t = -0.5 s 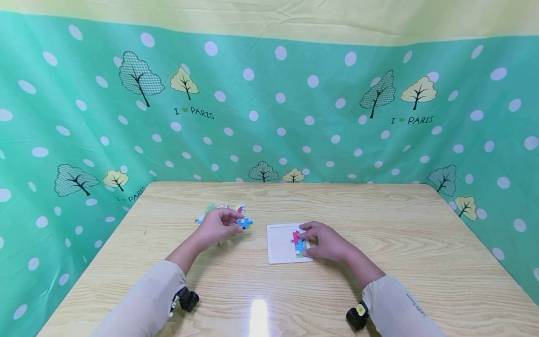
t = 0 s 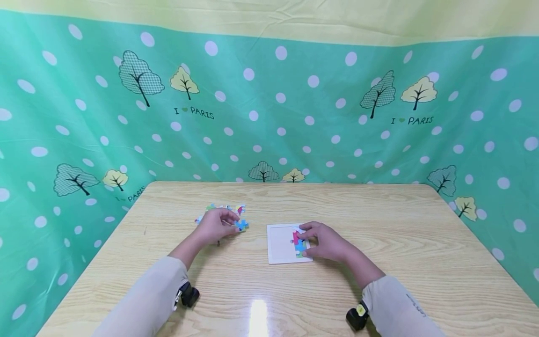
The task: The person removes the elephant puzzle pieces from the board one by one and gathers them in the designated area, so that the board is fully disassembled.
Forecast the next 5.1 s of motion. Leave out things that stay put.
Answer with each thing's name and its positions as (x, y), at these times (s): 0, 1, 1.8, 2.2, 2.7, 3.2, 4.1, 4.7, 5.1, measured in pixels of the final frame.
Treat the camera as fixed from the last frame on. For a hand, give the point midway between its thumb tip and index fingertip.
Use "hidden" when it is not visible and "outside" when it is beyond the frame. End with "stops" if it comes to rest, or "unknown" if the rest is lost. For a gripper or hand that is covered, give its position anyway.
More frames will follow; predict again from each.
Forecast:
left hand: (234, 227) (234, 222) (239, 220) (247, 221) (257, 222) (269, 221) (288, 228) (290, 236) (292, 239)

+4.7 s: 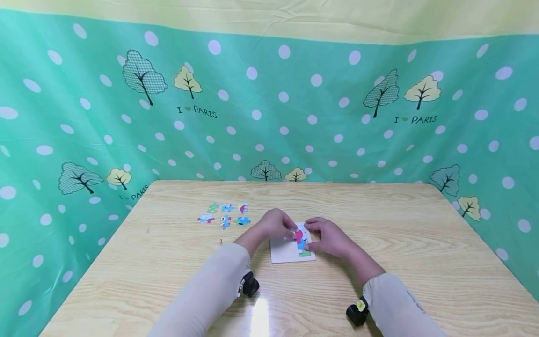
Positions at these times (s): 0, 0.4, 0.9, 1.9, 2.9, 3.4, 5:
white and pink corner puzzle piece: (300, 233) (300, 233) (299, 233) (300, 232) (299, 227) (294, 226) (257, 217)
left hand: (293, 235) (295, 238) (295, 238) (294, 239) (296, 228) (291, 226) (253, 217)

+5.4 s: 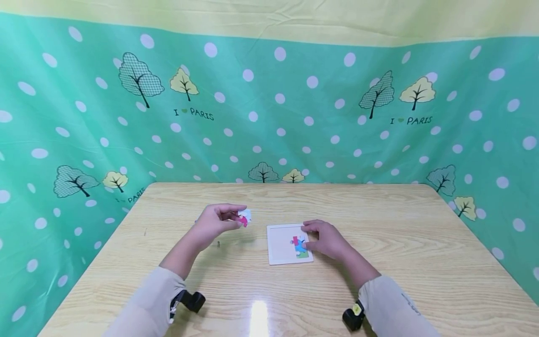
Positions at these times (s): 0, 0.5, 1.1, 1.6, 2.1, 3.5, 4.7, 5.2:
white and pink corner puzzle piece: (243, 218) (231, 218) (213, 224) (202, 232) (196, 233) hidden (195, 236) (195, 236)
left hand: (239, 218) (226, 218) (208, 226) (198, 233) (190, 236) (212, 228) (250, 233) (270, 237)

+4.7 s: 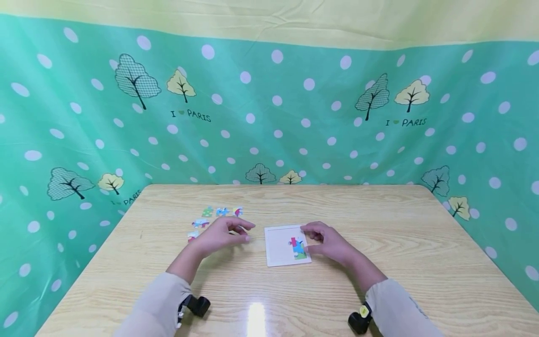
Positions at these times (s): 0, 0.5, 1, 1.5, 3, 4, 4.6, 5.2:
pink, blue and white edge puzzle piece: (296, 243) (296, 243) (296, 243) (298, 243) (296, 244) (297, 240) (297, 235) (286, 233)
left hand: (248, 235) (268, 238) (284, 239) (294, 242) (291, 245) (291, 244) (292, 239) (281, 235)

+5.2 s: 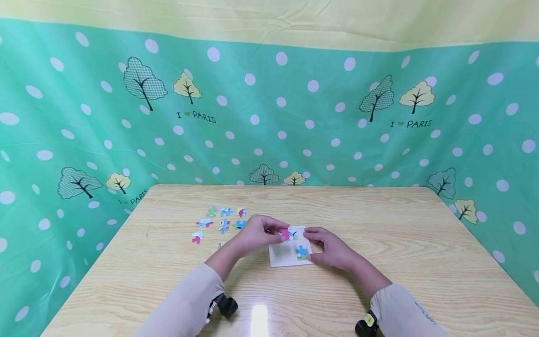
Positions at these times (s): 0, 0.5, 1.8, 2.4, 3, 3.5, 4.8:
pink, blue and white edge puzzle piece: (289, 233) (278, 230) (241, 231) (223, 234) (219, 238) (219, 239) hidden
left hand: (284, 236) (273, 231) (235, 234) (217, 236) (212, 240) (211, 241) (247, 239)

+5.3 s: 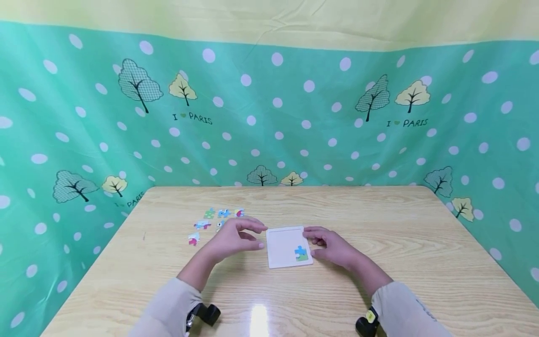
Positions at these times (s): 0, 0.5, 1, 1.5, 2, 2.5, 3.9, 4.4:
left hand: (262, 240) (282, 247) (299, 256) (302, 257) (300, 258) (299, 257) (297, 256) (295, 253)

